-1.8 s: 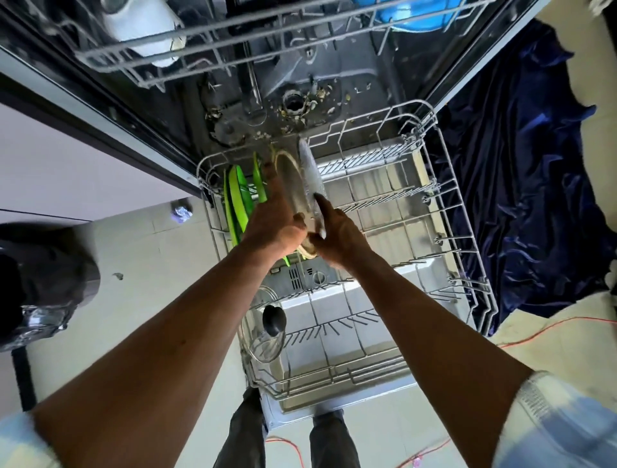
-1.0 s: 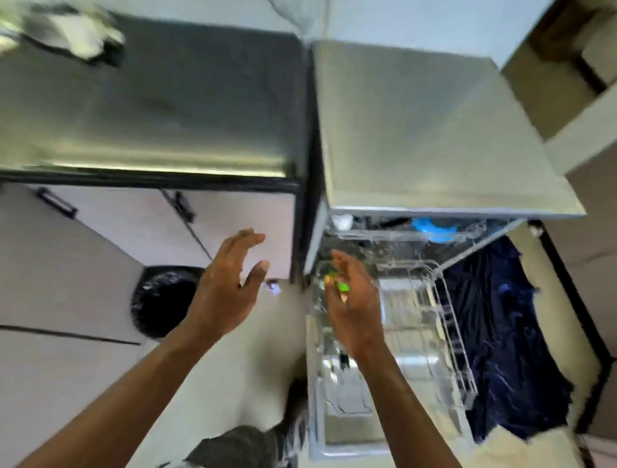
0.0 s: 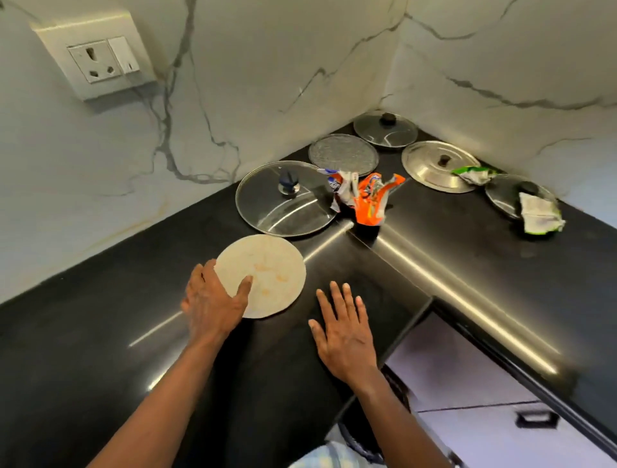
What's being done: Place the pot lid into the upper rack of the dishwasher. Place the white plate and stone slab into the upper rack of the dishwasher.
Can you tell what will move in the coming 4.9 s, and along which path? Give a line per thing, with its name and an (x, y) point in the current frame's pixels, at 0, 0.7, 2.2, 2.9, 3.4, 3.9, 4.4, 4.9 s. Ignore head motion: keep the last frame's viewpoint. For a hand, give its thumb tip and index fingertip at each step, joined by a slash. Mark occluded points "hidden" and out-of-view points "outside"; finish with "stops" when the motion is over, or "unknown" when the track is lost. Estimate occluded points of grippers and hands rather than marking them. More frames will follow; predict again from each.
white plate: (260, 275) (300, 283) outside outside outside outside stops
left hand: (249, 278)/(212, 263) (276, 281)/(270, 273) outside outside outside outside outside (535, 331)/(512, 300)
right hand: (313, 318)/(322, 288) (336, 340)/(351, 303) outside outside outside outside outside (615, 377)/outside

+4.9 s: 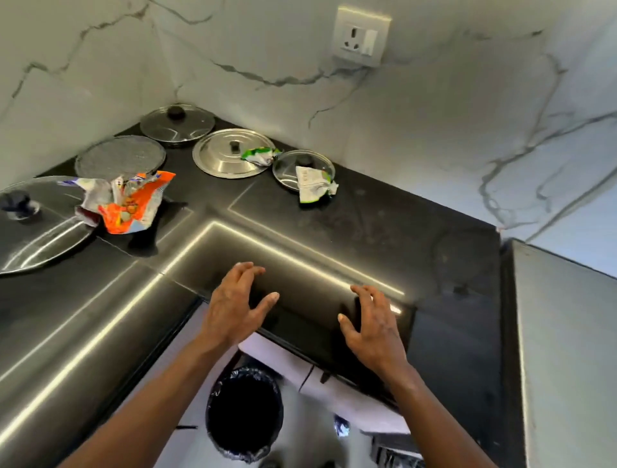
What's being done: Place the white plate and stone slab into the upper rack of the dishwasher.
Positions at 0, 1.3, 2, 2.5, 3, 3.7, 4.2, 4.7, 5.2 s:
small glass lid with black knob: (304, 169) (303, 134) (455, 291) outside outside outside outside stops
left hand: (274, 297)/(261, 273) (262, 238)/(241, 220) (316, 309)/(311, 285) outside outside outside outside outside/(399, 466) (216, 277)/(206, 254)
right hand: (341, 316)/(353, 288) (302, 132)/(318, 127) (455, 305)/(487, 295) outside outside outside outside outside (309, 322)/(301, 309)

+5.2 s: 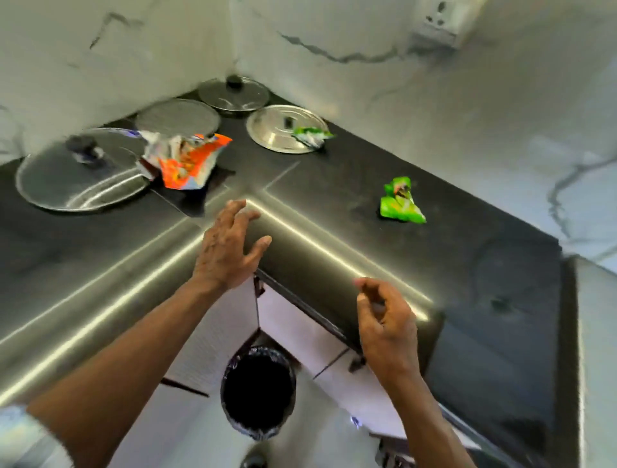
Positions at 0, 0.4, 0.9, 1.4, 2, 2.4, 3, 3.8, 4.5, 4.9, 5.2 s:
stainless steel lid: (286, 128) (286, 128) (280, 129) (276, 79) (330, 74) (500, 235) outside outside outside outside outside
left hand: (266, 241)/(257, 217) (256, 223)/(237, 201) (257, 223)/(232, 200) (255, 220)/(231, 198) (257, 219)/(236, 202) (266, 245)/(257, 222) outside outside outside outside outside
right hand: (361, 298)/(356, 282) (295, 168)/(288, 163) (281, 121)/(285, 115) (284, 78)/(289, 74) (335, 99)/(347, 92) (486, 266)/(506, 258) outside outside outside outside outside

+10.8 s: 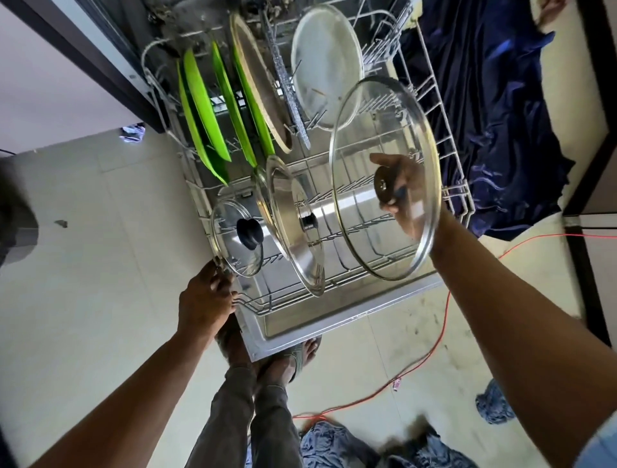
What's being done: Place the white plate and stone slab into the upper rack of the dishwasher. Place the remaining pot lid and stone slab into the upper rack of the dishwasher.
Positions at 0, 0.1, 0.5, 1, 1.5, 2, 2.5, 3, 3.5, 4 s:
large glass lid: (384, 179) (358, 183) (354, 187) (346, 136) stops
right hand: (388, 170)/(374, 163) (369, 177)/(355, 175) (369, 184)/(358, 182) unknown

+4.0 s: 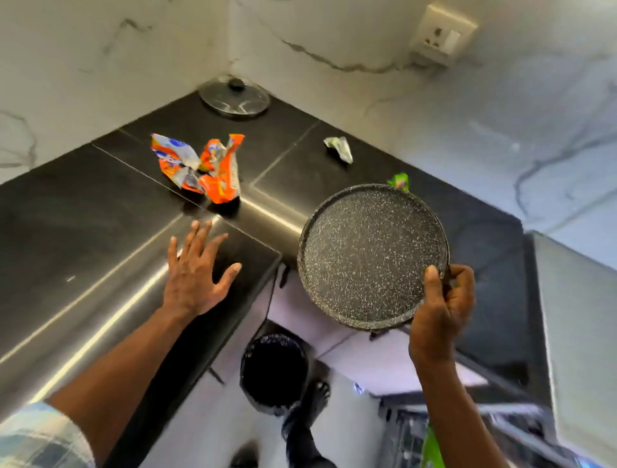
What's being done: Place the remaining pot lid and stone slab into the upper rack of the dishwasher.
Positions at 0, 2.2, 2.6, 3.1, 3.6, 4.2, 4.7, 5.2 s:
grey speckled stone plate: (373, 257) outside outside outside outside hidden hidden hidden
left hand: (236, 266)/(223, 237) outside outside outside (463, 436)/(458, 381) (302, 227)/(283, 195) (271, 206)/(244, 186) (268, 206)/(243, 187)
right hand: (431, 269)/(438, 280) outside outside outside (596, 464)/(595, 440) (387, 240)/(385, 224) (290, 142)/(287, 134) (232, 90)/(235, 71)

